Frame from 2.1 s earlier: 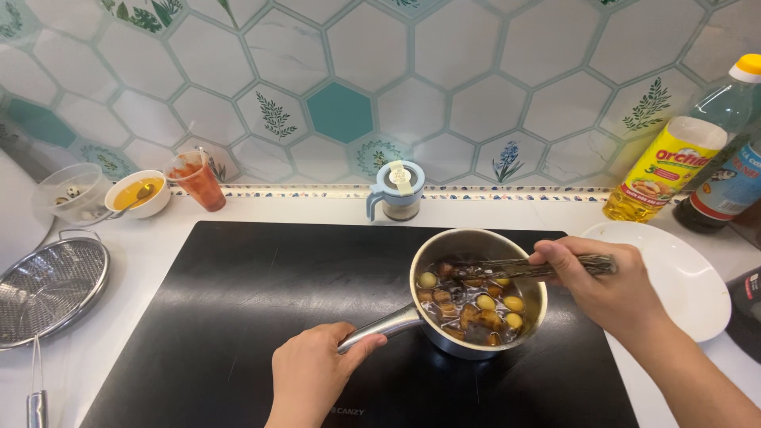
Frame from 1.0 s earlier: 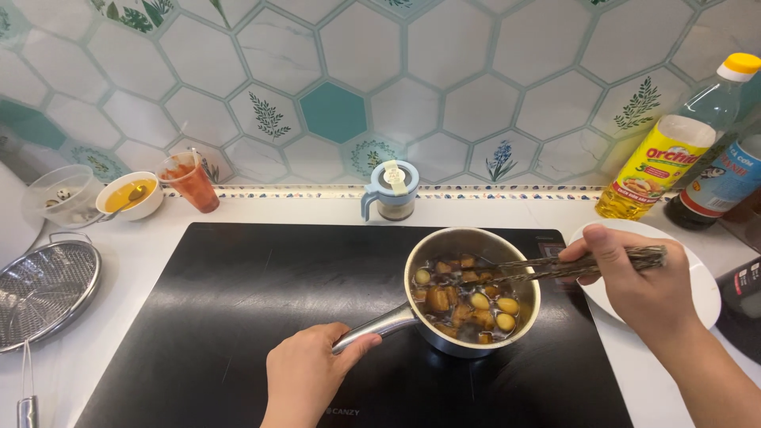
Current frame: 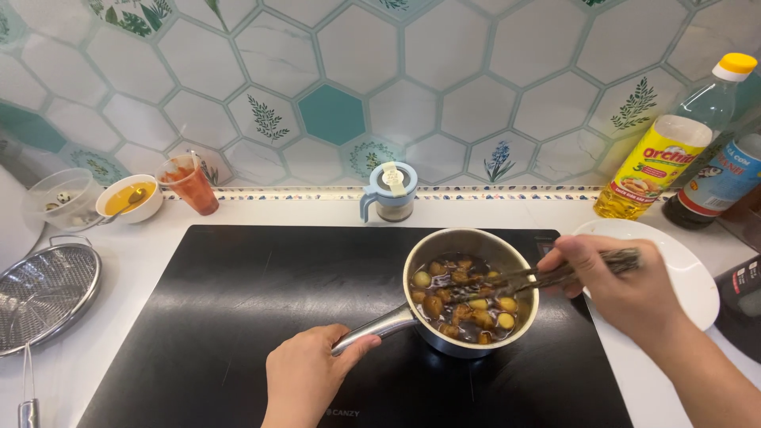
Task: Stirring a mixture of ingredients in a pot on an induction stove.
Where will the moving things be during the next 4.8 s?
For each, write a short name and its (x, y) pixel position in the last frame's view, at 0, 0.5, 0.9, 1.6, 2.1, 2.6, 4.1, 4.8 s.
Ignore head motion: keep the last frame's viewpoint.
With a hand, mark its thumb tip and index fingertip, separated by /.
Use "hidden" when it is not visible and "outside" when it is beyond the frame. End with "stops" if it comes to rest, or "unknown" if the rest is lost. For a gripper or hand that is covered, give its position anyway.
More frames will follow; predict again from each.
pair of dark patterned chopsticks: (547, 276) (549, 294) (577, 280) (556, 275) (559, 257) (536, 258) (554, 256) (578, 258)
right hand: (568, 244)/(549, 264) (567, 254)/(558, 277) (597, 238)/(582, 260) (571, 248)/(560, 261) (569, 229)/(558, 233) (547, 247)/(533, 248) (560, 234)/(546, 244) (596, 221)/(574, 244)

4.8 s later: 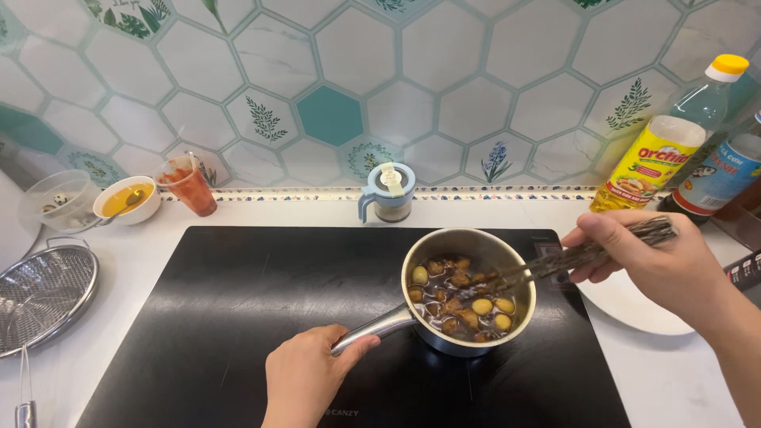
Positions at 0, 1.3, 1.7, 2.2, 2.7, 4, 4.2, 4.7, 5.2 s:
pair of dark patterned chopsticks: (573, 258) (511, 280) (536, 245) (532, 252) (508, 275) (559, 259) (559, 254) (542, 267) (530, 255)
right hand: (590, 221)/(569, 243) (498, 261)/(492, 267) (540, 231)/(532, 237) (544, 230)/(531, 239) (517, 252)/(506, 262) (575, 227)/(562, 245) (563, 222)/(561, 242) (540, 234)/(543, 258) (533, 242)/(528, 246)

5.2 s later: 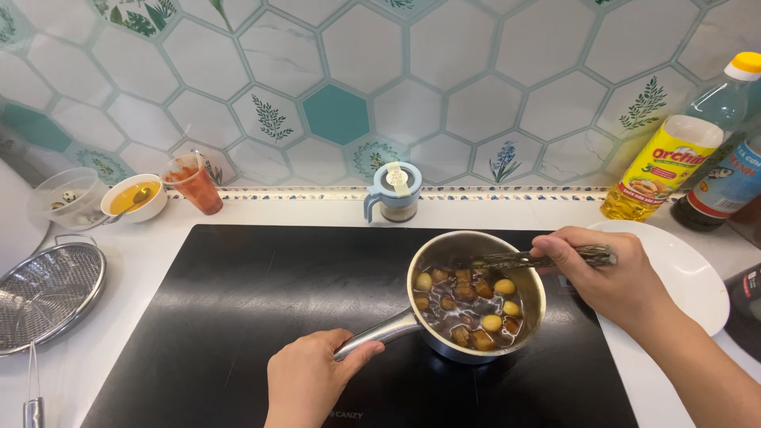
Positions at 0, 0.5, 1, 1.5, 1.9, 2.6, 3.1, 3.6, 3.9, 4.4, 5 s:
pair of dark patterned chopsticks: (541, 259) (532, 273) (524, 266) (529, 271) (506, 312) (530, 274) (524, 283) (519, 286) (544, 275) (566, 260) (550, 258)
right hand: (544, 246)/(538, 249) (536, 256)/(532, 263) (532, 255)/(523, 256) (538, 255)/(529, 260) (501, 308)/(495, 304) (533, 255)/(526, 265) (539, 260)/(531, 275) (507, 271)/(511, 280) (561, 245)/(549, 264) (586, 232)/(570, 246) (557, 243)/(549, 247)

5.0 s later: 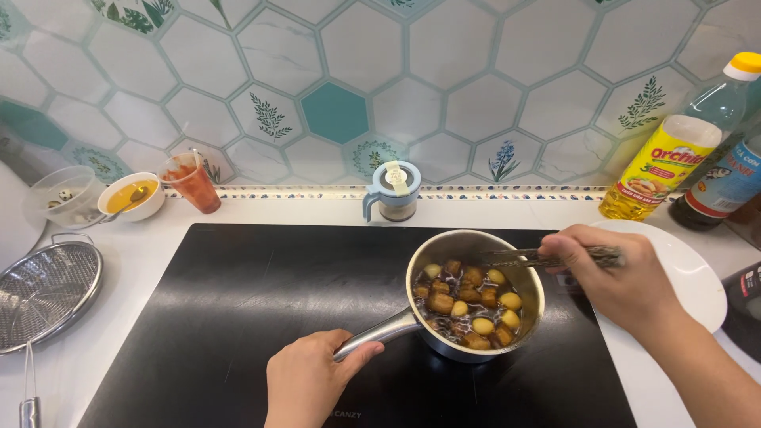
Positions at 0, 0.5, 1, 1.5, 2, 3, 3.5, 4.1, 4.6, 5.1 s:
pair of dark patterned chopsticks: (549, 258) (555, 273) (579, 272) (561, 287) (567, 290) (577, 285) (574, 289) (529, 295) (536, 306) (544, 284)
left hand: (380, 349)/(349, 351) (380, 351)/(349, 352) (380, 350)/(348, 353) (380, 349)/(347, 348) (385, 352)/(351, 355) outside outside (387, 345)/(359, 336) (389, 349)/(360, 345) (388, 349)/(361, 337)
right hand: (556, 243)/(548, 247) (564, 249)/(550, 256) (603, 240)/(584, 259) (589, 263)/(570, 276) (597, 261)/(575, 277) (604, 265)/(586, 274) (604, 266)/(585, 277) (558, 283)/(542, 288) (549, 286)/(536, 294) (562, 271)/(554, 270)

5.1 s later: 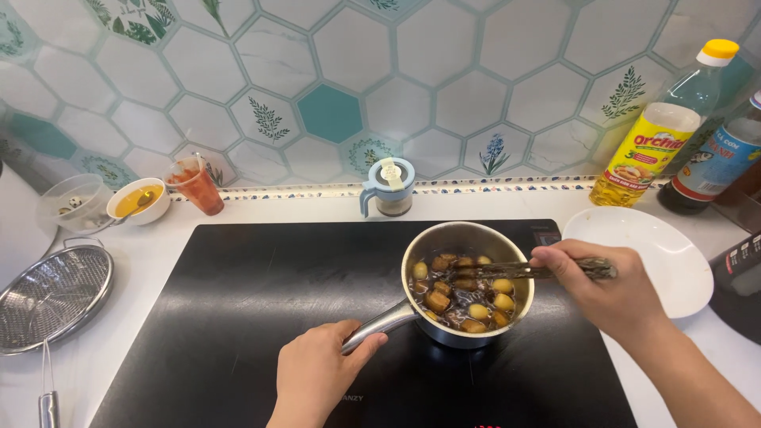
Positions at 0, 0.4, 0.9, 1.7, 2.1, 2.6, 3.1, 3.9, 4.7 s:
pair of dark patterned chopsticks: (529, 270) (528, 272) (529, 263) (548, 262) (546, 262) (538, 264) (527, 253) (537, 253) (533, 255)
right hand: (545, 256)/(539, 257) (545, 258)/(537, 260) (533, 259)/(528, 256) (560, 248)/(550, 254) (556, 250)/(551, 255) (548, 254)/(538, 261) (534, 241)/(525, 246) (545, 232)/(537, 241) (532, 239)/(527, 243)

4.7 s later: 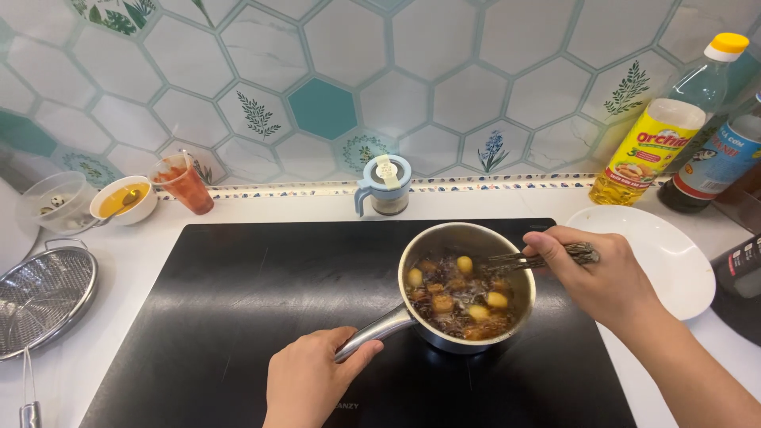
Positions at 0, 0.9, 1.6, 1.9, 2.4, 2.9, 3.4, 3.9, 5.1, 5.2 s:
pair of dark patterned chopsticks: (535, 258) (520, 287) (525, 275) (533, 255) (537, 279) (543, 262) (522, 257) (529, 259) (554, 281) (537, 291)
left hand: (378, 345)/(351, 349) (376, 349)/(356, 339) (376, 348)/(355, 337) (376, 349)/(355, 337) (378, 349)/(356, 334) stops
right hand: (535, 241)/(529, 245) (507, 273)/(513, 285) (532, 239)/(522, 262) (549, 223)/(535, 240) (558, 235)/(542, 260) (554, 239)/(543, 254) (530, 241)/(523, 250) (537, 244)/(531, 252) (579, 241)/(563, 264) (556, 257)/(552, 275)

